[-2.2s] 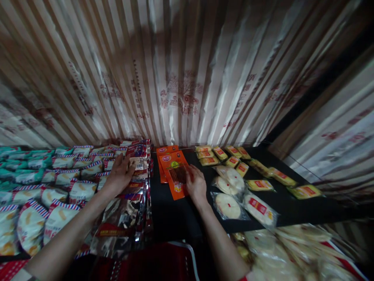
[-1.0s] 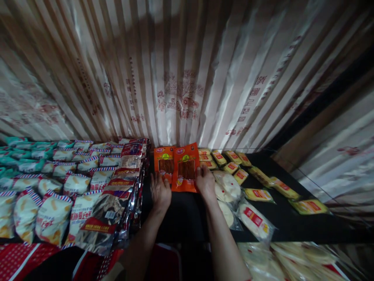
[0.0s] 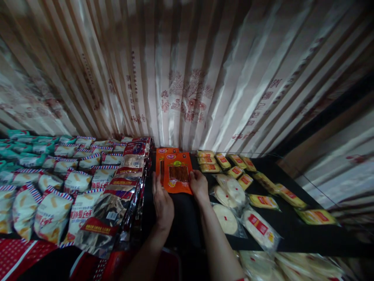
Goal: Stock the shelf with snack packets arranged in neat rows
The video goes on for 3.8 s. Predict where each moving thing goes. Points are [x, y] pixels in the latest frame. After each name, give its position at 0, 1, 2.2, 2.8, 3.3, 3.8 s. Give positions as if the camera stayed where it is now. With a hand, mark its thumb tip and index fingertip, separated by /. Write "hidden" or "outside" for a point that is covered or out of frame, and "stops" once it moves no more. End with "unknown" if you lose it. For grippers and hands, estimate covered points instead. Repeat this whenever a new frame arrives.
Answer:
orange snack packet: [178, 173] [170, 172] [168, 169] [167, 169] [167, 169] [165, 172]
left hand: [161, 187]/[161, 173] [167, 186]/[165, 176] [168, 181]/[166, 172] [167, 179]/[164, 171] [169, 178]/[165, 171] [178, 200]/[178, 185]
right hand: [193, 172]/[189, 172] [180, 173]/[180, 170] [178, 174]/[176, 174] [177, 174]/[176, 168] [176, 175]/[174, 168] [181, 182]/[178, 174]

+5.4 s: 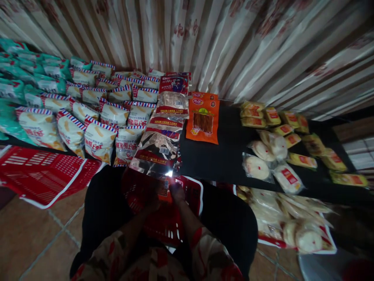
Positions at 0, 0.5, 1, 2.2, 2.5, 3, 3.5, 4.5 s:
orange snack packet: hidden hidden [157, 248] [251, 214] [245, 159] [221, 134] [218, 127] [214, 127]

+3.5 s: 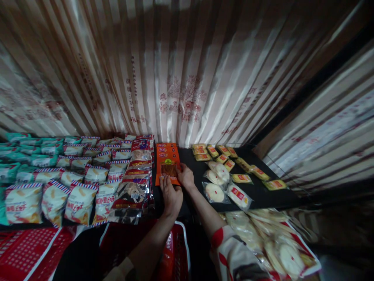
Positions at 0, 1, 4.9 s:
orange snack packet: [168, 169] [168, 169] [167, 154]
left hand: [175, 188]/[170, 175] [174, 189]/[168, 178] [173, 246]/[166, 217]
right hand: [177, 168]/[179, 164] [176, 168]/[177, 166] [196, 227]/[197, 226]

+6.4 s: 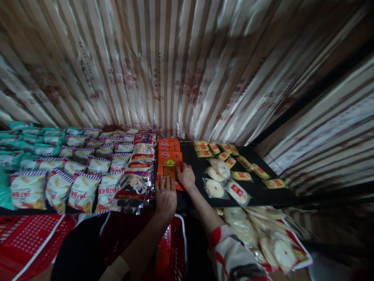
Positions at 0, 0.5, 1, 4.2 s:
orange snack packet: [171, 171] [169, 170] [169, 169] [169, 156]
left hand: [170, 188]/[173, 180] [170, 188]/[173, 180] [172, 191]/[172, 181] [140, 256]/[142, 253]
right hand: [179, 167]/[180, 162] [170, 165]/[173, 159] [163, 165]/[167, 155] [151, 270]/[150, 275]

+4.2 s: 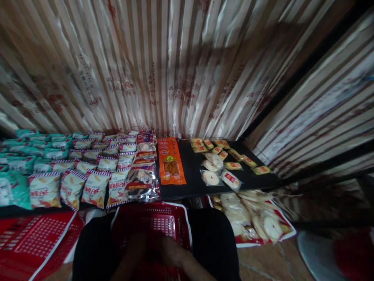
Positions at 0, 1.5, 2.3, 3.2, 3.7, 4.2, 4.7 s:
orange snack packet: hidden [194, 209] [171, 175] stops
left hand: [150, 244]/[151, 242] [184, 203]/[172, 182] [182, 196]/[179, 182] [184, 195]/[181, 182] [183, 195]/[180, 182] [181, 192]/[179, 181] [180, 192]/[180, 181]
right hand: [161, 253]/[161, 257] [205, 208]/[199, 202] [177, 172]/[177, 173] [180, 172]/[182, 167] [181, 173]/[183, 168] [180, 171]/[181, 169] [180, 172]/[181, 171]

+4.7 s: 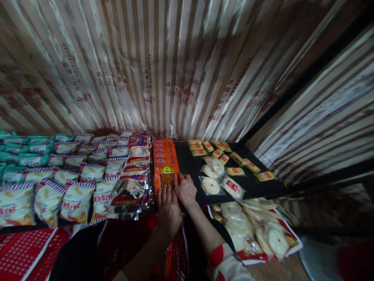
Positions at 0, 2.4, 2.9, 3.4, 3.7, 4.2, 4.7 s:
orange snack packet: hidden [148, 258] [148, 268] [159, 278] [174, 273] [184, 225] [172, 192]
right hand: [177, 178]/[178, 177] [139, 248]/[138, 248] [150, 269]/[147, 266] [172, 259]/[174, 252] [189, 251]/[189, 240] [194, 216]/[195, 205] [178, 184]/[181, 177]

